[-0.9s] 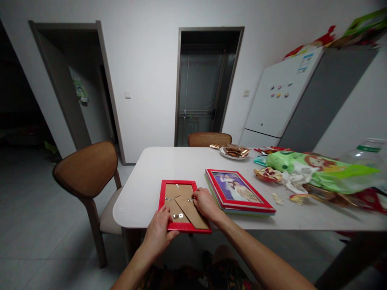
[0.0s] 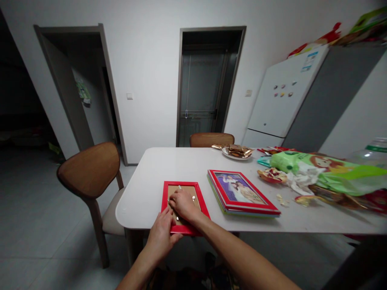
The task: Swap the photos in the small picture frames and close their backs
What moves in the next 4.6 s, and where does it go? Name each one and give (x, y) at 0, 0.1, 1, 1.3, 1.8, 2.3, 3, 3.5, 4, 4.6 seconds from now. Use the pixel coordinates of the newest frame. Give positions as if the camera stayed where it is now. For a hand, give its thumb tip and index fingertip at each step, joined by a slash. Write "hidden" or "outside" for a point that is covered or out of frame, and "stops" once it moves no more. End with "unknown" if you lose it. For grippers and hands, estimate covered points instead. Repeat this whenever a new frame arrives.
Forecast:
brown frame backing board with stand: (184, 205) (184, 204) (182, 207) (183, 207) (184, 201) (150, 204) (150, 208) (142, 206) stops
photo of couple in red dress and dark suit: hidden hidden hidden hidden hidden (184, 206) (186, 205) (184, 195) (156, 203) (159, 206)
left hand: (178, 235)/(178, 218) (178, 236)/(178, 219) (179, 236)/(178, 225) (179, 237)/(178, 225) (177, 221)/(174, 207) (140, 204)/(139, 197) (142, 207)/(141, 198) (189, 215)/(195, 201) (143, 206)/(139, 196) (145, 214)/(143, 206)
right hand: (171, 199)/(173, 201) (169, 198)/(172, 199) (180, 192)/(176, 187) (183, 195)/(182, 189) (187, 204)/(185, 195) (193, 200)/(192, 193) (203, 202)/(203, 188) (198, 194)/(202, 180) (204, 203)/(202, 193) (201, 204)/(199, 198)

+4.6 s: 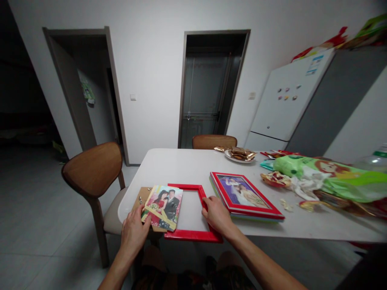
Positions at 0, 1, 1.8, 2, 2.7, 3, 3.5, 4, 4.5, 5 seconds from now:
brown frame backing board with stand: (144, 204) (144, 204) (144, 204) (144, 204) (149, 205) (148, 206) (158, 197) (190, 208) stops
photo of couple in red dress and dark suit: (162, 207) (167, 187) (190, 206) (190, 206) (188, 208) (191, 206) (191, 206) hidden hidden hidden
left hand: (148, 215)/(146, 206) (159, 201)/(160, 191) (174, 216)/(172, 205) (176, 220)/(175, 208) (147, 229)/(147, 210) (139, 230)/(142, 213) (152, 219)/(153, 205) (185, 230)/(185, 217) (189, 238)/(185, 224) (188, 239)/(184, 227)
right hand: (204, 207)/(202, 200) (176, 188)/(175, 183) (200, 198)/(193, 192) (199, 198)/(192, 191) (198, 199)/(199, 193) (163, 215)/(165, 203) (171, 215)/(166, 201) (206, 224)/(199, 211) (204, 221)/(198, 210) (199, 207)/(201, 209)

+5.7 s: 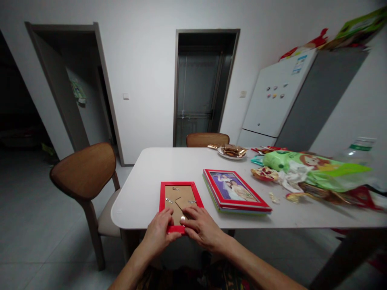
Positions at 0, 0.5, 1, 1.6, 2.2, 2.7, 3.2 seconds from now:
right hand: (186, 228)/(180, 225) (181, 222)/(179, 223) (182, 226)/(181, 229) (181, 222)/(178, 224) (171, 200)/(169, 202) (169, 202)/(169, 207) (177, 189)/(178, 190)

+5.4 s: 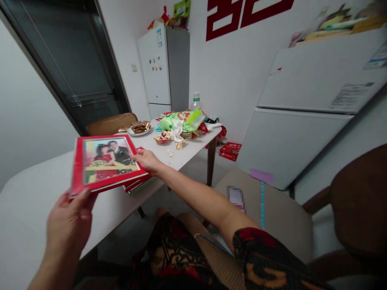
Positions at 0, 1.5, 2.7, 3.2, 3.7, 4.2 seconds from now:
small red picture frame: (108, 162) (71, 184) outside outside (29, 195) (45, 203)
photo of couple in red dress and dark suit: (109, 160) (66, 182) outside outside (13, 197) (35, 203)
stack of frames topped by red frame with purple photo: (138, 177) (84, 198) (9, 207) stops
left hand: (93, 187)/(86, 183) (63, 212)/(61, 198) (4, 211)/outside outside (19, 208)/(41, 214) (53, 211)/(55, 207)
right hand: (131, 158)/(127, 156) (90, 175)/(94, 172) (24, 203)/(26, 162) (38, 163)/(45, 188) (51, 199)/(60, 194) (69, 217)/(59, 211)

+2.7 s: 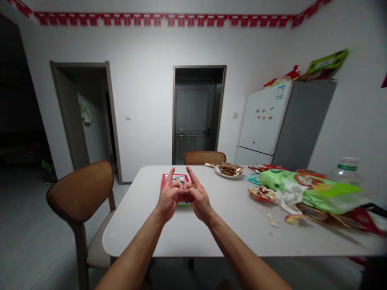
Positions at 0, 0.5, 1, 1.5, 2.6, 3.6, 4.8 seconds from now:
small red picture frame: (175, 182) (175, 182) (177, 185) (176, 193) (186, 238) stops
photo of couple in red dress and dark suit: (176, 180) (176, 180) (176, 182) (176, 191) hidden hidden hidden
left hand: (184, 191)/(176, 168) (164, 169)/(175, 187) (165, 187)/(172, 198) (171, 199)/(173, 197) (193, 273)/(204, 257) (171, 248)/(168, 227) (165, 243)/(167, 226)
right hand: (186, 191)/(187, 168) (192, 171)/(188, 186) (174, 191)/(176, 191) (176, 210)/(172, 201) (204, 235)/(197, 222) (200, 230)/(196, 227) (170, 227)/(171, 228)

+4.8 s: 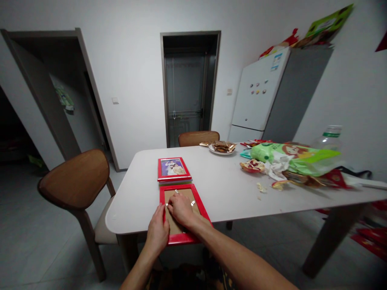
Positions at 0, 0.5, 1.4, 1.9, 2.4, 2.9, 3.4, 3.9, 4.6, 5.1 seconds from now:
brown frame backing board with stand: (182, 209) (181, 212) (181, 210) (180, 210) (180, 209) (174, 206) (144, 210) (147, 213) (139, 211) (139, 211)
photo of couple in red dress and dark suit: hidden hidden hidden hidden hidden hidden (183, 211) (184, 212) (188, 211) (186, 204)
left hand: (165, 219)/(165, 204) (166, 220)/(166, 205) (166, 220)/(166, 204) (165, 220)/(166, 204) (166, 220)/(166, 204) (161, 208)/(159, 199) (132, 210)/(132, 205) (134, 212)/(132, 204) (170, 220)/(170, 208) (194, 227)/(198, 208)
right hand: (169, 204)/(170, 205) (178, 193)/(178, 194) (186, 228)/(182, 225) (186, 232)/(182, 226) (184, 218)/(182, 207) (179, 211)/(176, 200) (199, 206)/(198, 197) (203, 206)/(200, 198) (204, 204)/(202, 189) (198, 198)/(200, 187)

